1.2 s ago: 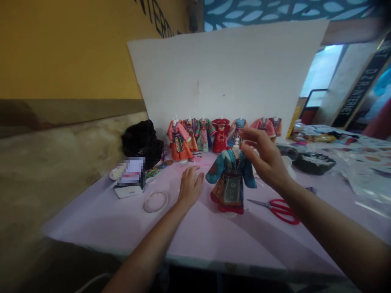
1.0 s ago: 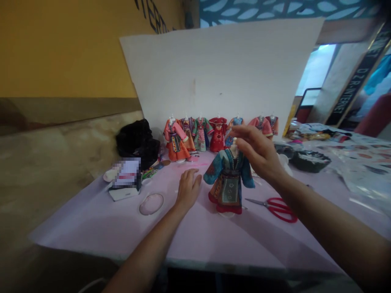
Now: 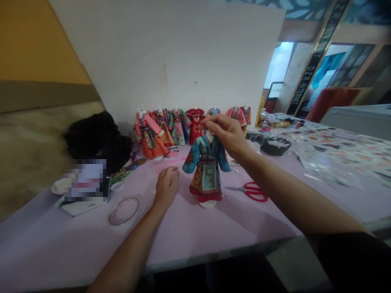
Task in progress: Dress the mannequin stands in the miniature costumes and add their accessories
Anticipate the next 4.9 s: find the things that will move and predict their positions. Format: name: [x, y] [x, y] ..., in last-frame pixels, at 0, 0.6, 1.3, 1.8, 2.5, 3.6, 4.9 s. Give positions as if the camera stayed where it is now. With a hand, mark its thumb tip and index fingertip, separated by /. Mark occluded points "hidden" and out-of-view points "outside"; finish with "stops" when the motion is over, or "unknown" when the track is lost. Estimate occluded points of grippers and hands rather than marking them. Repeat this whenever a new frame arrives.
mannequin in turquoise costume with red hem: [207, 167] [203, 149] [204, 148] [206, 149] [204, 150] [200, 138] [198, 134]
left hand: [176, 172]/[179, 170] [176, 172]/[179, 171] [176, 172]/[179, 172] [177, 173]/[180, 172] [179, 177]/[182, 176] [188, 181]/[189, 189] [190, 184]/[189, 187]
right hand: [204, 121]/[202, 126] [198, 114]/[197, 117] [203, 119]/[201, 117] [202, 141]/[210, 119] [205, 126]/[209, 116] [201, 110]/[201, 109] [238, 143]/[231, 142]

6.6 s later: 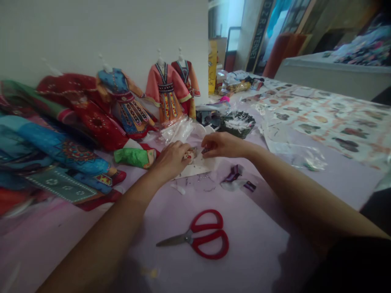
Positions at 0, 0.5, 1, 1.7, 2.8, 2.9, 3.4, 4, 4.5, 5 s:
left hand: [189, 157]/[191, 154] [178, 144]/[174, 144] [177, 145]/[179, 143] [187, 168]/[191, 164] outside outside outside unknown
right hand: [205, 155]/[204, 150] [218, 150]/[211, 152] [193, 160]/[192, 163] [188, 144]/[191, 148] outside outside outside outside outside outside

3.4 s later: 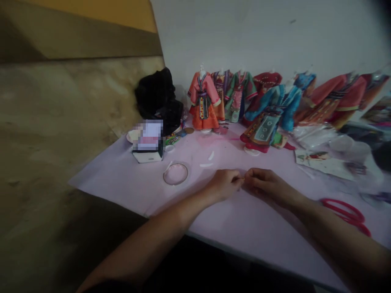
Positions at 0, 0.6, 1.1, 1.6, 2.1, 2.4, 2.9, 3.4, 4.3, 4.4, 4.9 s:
red-handled scissors: [341, 214] [341, 214] [341, 214] [341, 214] [341, 214] [341, 214] [341, 214] [341, 214] [336, 207] [332, 206] [309, 207]
small gold ornament: [243, 177] hidden hidden hidden hidden hidden [242, 190] hidden hidden hidden hidden
strip of white tape: hidden hidden [168, 166] [171, 163] [168, 163] [167, 162] [219, 182] [265, 204] [258, 206] [258, 207] [266, 191]
left hand: [240, 182]/[238, 187] [173, 146]/[173, 149] [164, 168]/[165, 171] [169, 166]/[170, 166] [166, 164]/[166, 164] [166, 161]/[166, 160] [221, 181]/[216, 180] [272, 204]/[262, 201] [267, 202]/[257, 203] [268, 201]/[257, 203] [268, 196]/[257, 196]
right hand: [245, 179]/[248, 184] [240, 190]/[249, 194] [239, 193]/[248, 198] [240, 191]/[244, 193] [242, 190]/[245, 193] [245, 187]/[247, 191] [253, 181]/[253, 182] [271, 199]/[271, 198] [349, 215]/[334, 202] [347, 215]/[334, 201] [314, 228]/[298, 195]

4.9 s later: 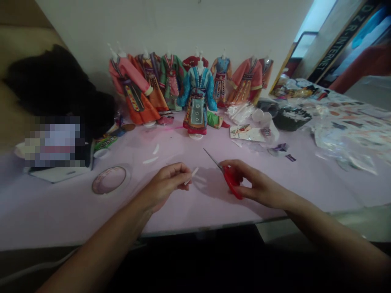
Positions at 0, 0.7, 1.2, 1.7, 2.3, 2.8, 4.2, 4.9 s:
red-handled scissors: [227, 175] [216, 192] [216, 192] [215, 193] [216, 191] [216, 192] [212, 185] [210, 195]
strip of white tape: [194, 173] [189, 170] [192, 170] [193, 170] [194, 170] [194, 170] hidden [188, 164]
left hand: [194, 176]/[189, 179] [193, 175]/[188, 178] [194, 174]/[188, 178] [193, 173]/[188, 178] [195, 173]/[189, 179] [195, 173]/[190, 179] [181, 164]/[176, 167] [192, 178]/[186, 167]
right hand: [230, 189]/[221, 167] [208, 210]/[202, 190] [210, 212]/[202, 188] [207, 213]/[200, 188] [208, 208]/[200, 185] [208, 208]/[199, 186] [208, 195]/[204, 176] [209, 193]/[204, 179]

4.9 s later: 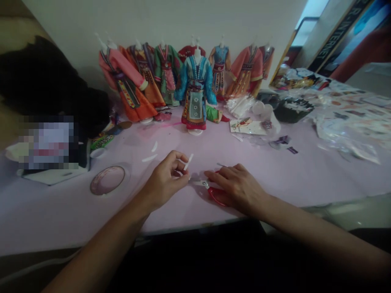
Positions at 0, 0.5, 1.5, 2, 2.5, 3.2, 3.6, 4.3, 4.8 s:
red-handled scissors: [212, 191] [224, 172] [228, 181] stops
strip of white tape: [189, 161] [178, 155] [175, 156] [172, 155] [172, 156] [177, 159] [180, 163] [178, 159] [178, 158]
left hand: [193, 175]/[187, 164] [184, 166]/[176, 157] [180, 164]/[175, 156] [178, 164]/[171, 157] [178, 164]/[171, 157] [180, 170]/[176, 160] [183, 173]/[180, 162] [180, 169]/[176, 160] [180, 169]/[176, 161]
right hand: [211, 189]/[205, 176] [227, 174]/[220, 164] [185, 171]/[188, 171] [185, 173]/[188, 175] [186, 173]/[188, 174] [186, 174]/[187, 175] [190, 173]/[188, 174] [186, 175]/[185, 174] [189, 177]/[186, 175]

